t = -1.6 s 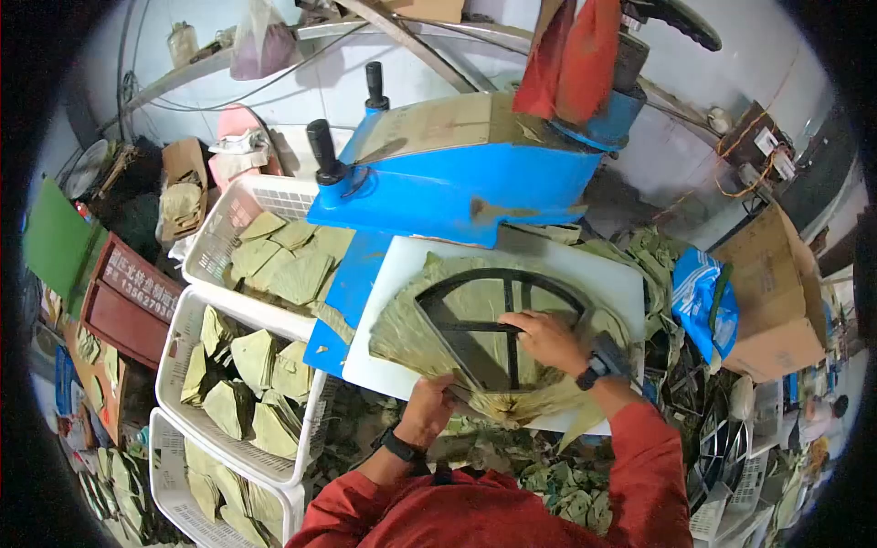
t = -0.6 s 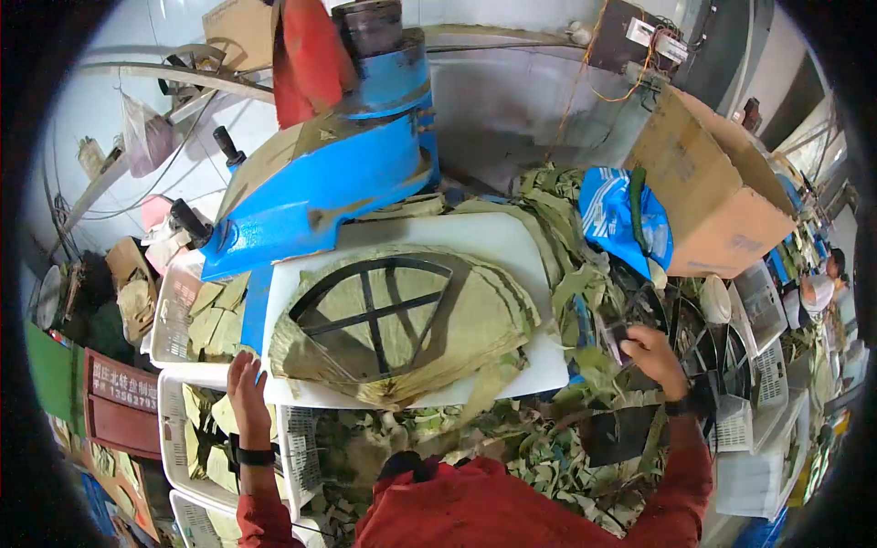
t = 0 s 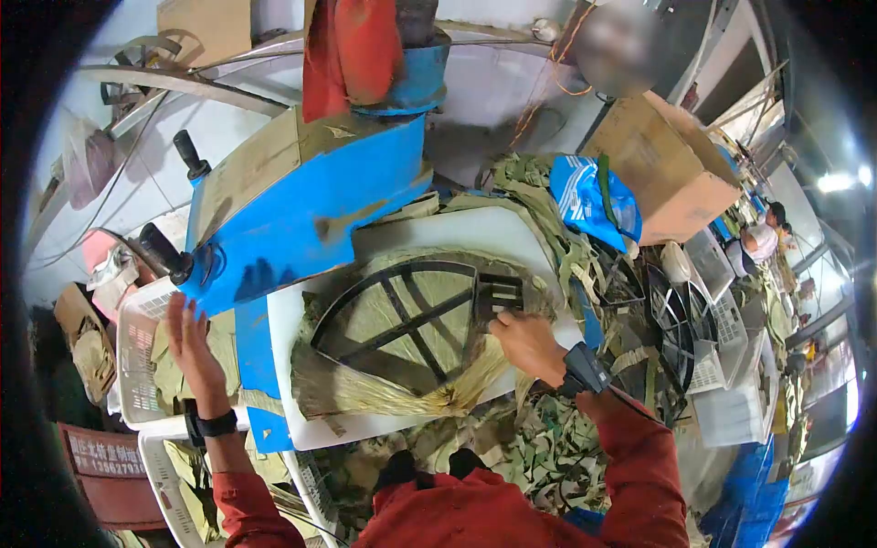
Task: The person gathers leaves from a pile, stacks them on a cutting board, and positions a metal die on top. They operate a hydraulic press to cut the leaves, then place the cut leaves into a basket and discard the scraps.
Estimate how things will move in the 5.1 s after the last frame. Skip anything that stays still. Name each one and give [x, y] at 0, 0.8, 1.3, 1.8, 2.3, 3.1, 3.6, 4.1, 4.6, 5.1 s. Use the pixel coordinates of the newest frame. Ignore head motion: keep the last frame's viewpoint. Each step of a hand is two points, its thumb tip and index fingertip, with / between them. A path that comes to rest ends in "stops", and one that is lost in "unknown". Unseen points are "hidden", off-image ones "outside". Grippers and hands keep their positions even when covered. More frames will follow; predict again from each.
small rectangular metal die: [502, 300] [495, 309] [495, 309] [495, 309] [495, 309] [495, 309] [495, 309] [498, 308] [485, 317] [491, 313]
blue press swing arm: [302, 203] [297, 229] [354, 272] [407, 279] [412, 279] [324, 263] [300, 201] stops
bunch of leaf scraps: hidden hidden hidden hidden hidden hidden hidden [516, 231] [715, 371] hidden
left hand: [180, 314]/[173, 295] [162, 343]/[176, 316] [195, 346]/[211, 323] [335, 398]/[303, 333] [354, 400]/[314, 343] [431, 447]/[411, 428] [426, 427]/[423, 414] [487, 348]/[496, 308] [500, 353]/[509, 309] [510, 348]/[506, 306]
right hand: [508, 338]/[496, 325] [520, 350]/[519, 324] [515, 358]/[462, 341] [586, 322]/[556, 283] [578, 322]/[555, 283] [473, 407]/[438, 359] [481, 397]/[471, 371] [558, 295]/[550, 285] [722, 418]/[716, 410] [658, 314]/[651, 305]

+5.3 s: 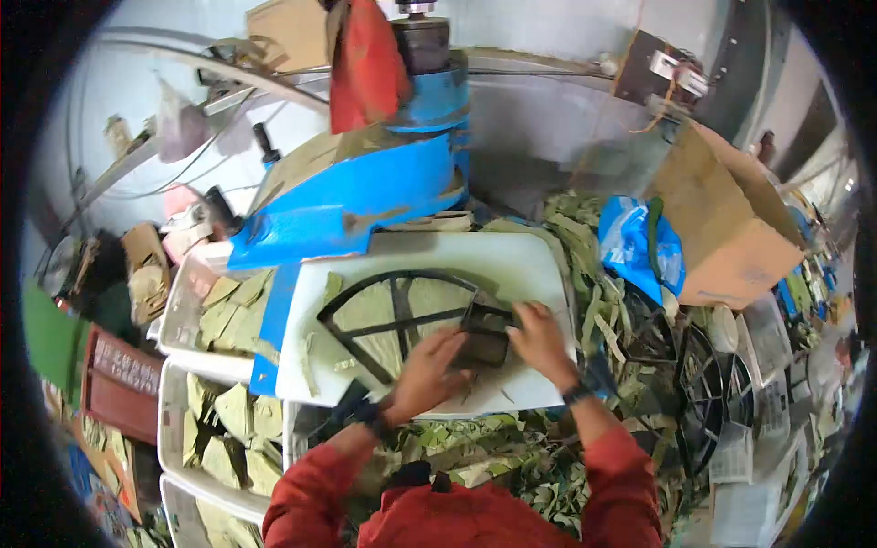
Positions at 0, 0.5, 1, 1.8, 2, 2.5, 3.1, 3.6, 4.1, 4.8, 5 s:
fan-shaped metal die: [401, 323] [401, 323] [404, 324] [636, 382] [649, 422] stops
small rectangular metal die: [485, 334] [602, 355] [595, 351] stops
stack of lotus leaves: [391, 329] [391, 329] [391, 329] [391, 329] [391, 329] [398, 342] [316, 414] [215, 513] stops
left hand: [466, 374]/[462, 336] [368, 374]/[371, 352] [417, 395]/[394, 377] [368, 331]/[365, 307] [373, 311]/[371, 274] [383, 342]/[366, 290] [252, 451]/[258, 436] outside outside outside unknown
right hand: [513, 325]/[516, 304] [616, 343]/[609, 327] [446, 324]/[443, 310] [632, 419]/[642, 409] [652, 453]/[654, 453] [619, 429]/[617, 421] [337, 442]/[343, 422] [175, 494]/[173, 491] [180, 488]/[180, 486] outside unknown

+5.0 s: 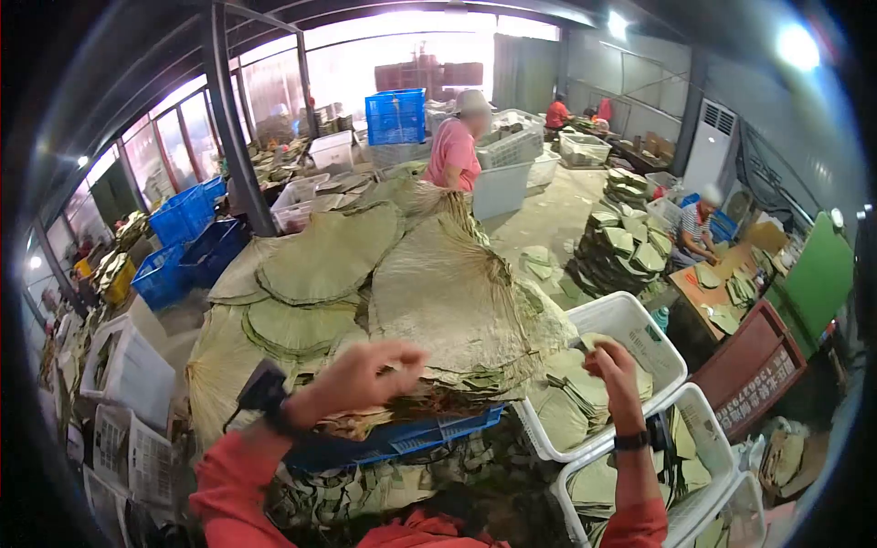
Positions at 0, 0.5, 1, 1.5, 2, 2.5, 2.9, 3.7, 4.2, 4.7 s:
stack of lotus leaves: [445, 295] [439, 284] [452, 261] [755, 482] hidden hidden hidden hidden hidden hidden
left hand: [413, 375]/[420, 359] [443, 355]/[441, 328] [437, 353]/[440, 320] outside unknown
right hand: [600, 350]/[593, 344] [494, 301]/[506, 304] [489, 302]/[492, 288] outside unknown

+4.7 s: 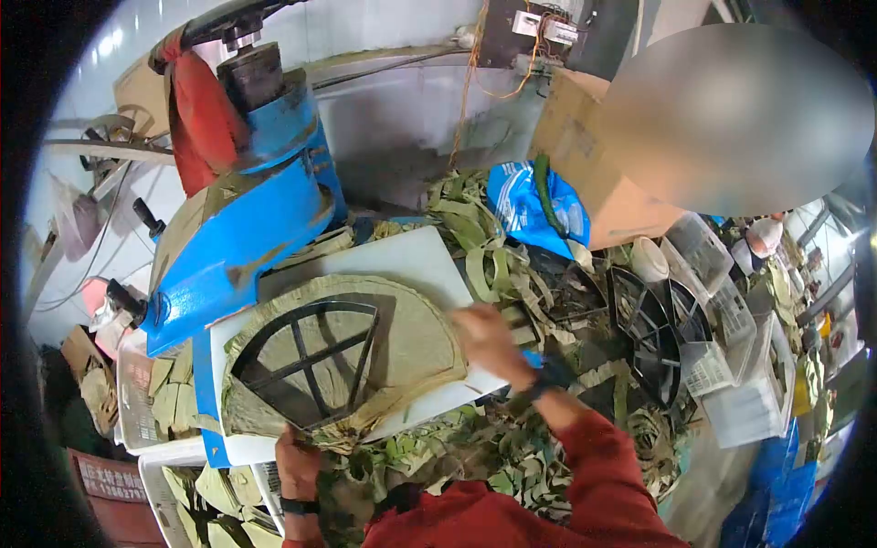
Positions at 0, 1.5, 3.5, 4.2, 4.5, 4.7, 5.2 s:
small rectangular metal die: [518, 326] [397, 341] hidden hidden [395, 340] stops
blue press swing arm: [233, 247] [252, 254] [346, 279] [253, 301] [229, 245] stops
stack of lotus leaves: [343, 356] [314, 355] stops
bunch of leaf scraps: hidden hidden hidden hidden [327, 427] [297, 376] [319, 326]
left hand: [291, 426]/[301, 417] [107, 294]/[126, 282] [247, 410]/[238, 375] [325, 464]/[317, 447] [317, 459]/[312, 443] [301, 446]/[304, 421] [372, 375]/[388, 345]
right hand: [465, 334]/[453, 315] [418, 375]/[426, 342] [440, 293]/[414, 292] [267, 416]/[246, 377] [364, 434]/[340, 408] [356, 391]/[358, 373] [405, 354]/[410, 337]

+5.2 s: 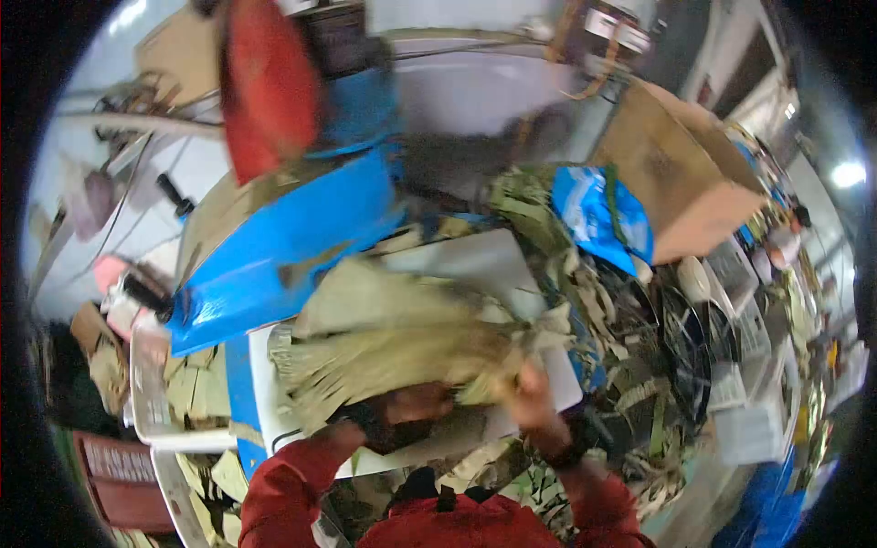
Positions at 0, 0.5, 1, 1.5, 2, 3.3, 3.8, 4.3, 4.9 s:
fan-shaped metal die: [379, 364] [373, 365] [371, 372] [380, 369] [596, 386] hidden hidden hidden hidden
stack of lotus leaves: [379, 367] [379, 367] [379, 367] [379, 367] [379, 367] [403, 465] [323, 546] outside outside
bunch of leaf scraps: [397, 342] [692, 351] hidden hidden hidden hidden hidden hidden hidden
left hand: [459, 398]/[474, 365] [446, 395]/[456, 366] [409, 427]/[397, 404] [403, 445]/[382, 421] [373, 418]/[375, 388] [375, 496]/[349, 479] outside outside outside
right hand: [496, 377]/[501, 360] [738, 437]/[734, 430] [701, 387]/[699, 378] [390, 390]/[387, 379] [593, 416]/[596, 406] [474, 488]/[463, 470] [353, 536]/[336, 522] outside outside

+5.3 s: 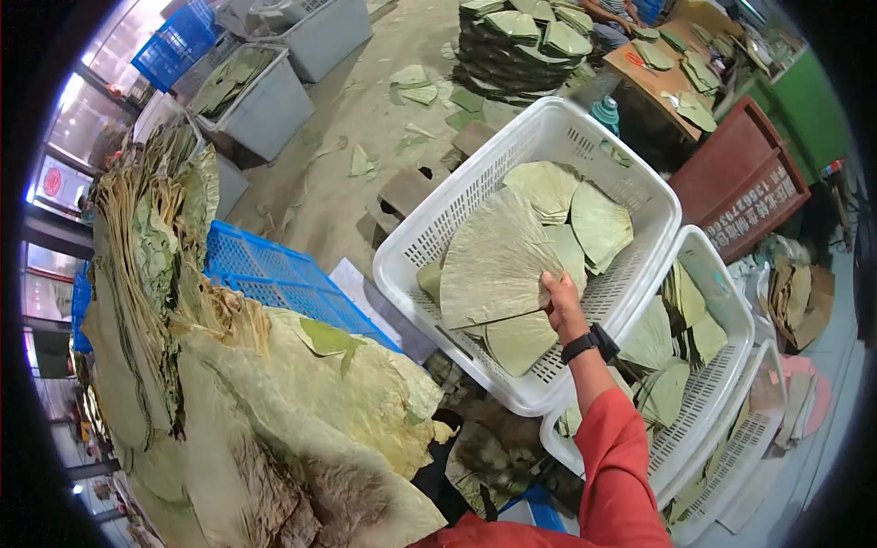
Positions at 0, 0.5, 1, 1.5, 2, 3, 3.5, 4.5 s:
stack of lotus leaves: [496, 260] [474, 284] [474, 284] [474, 284] [474, 284] [474, 284] [474, 284] [503, 269]
stack of lotus leaves: [117, 355] [117, 355] [117, 355] [117, 355] [122, 358] hidden [614, 503] [488, 448]
left hand: [367, 484]/[371, 482] [370, 485]/[373, 482] outside [132, 501]/[124, 483] [159, 412]/[136, 400] unknown
right hand: [544, 273]/[545, 266] [535, 312]/[539, 310] [584, 437]/[587, 414] unknown

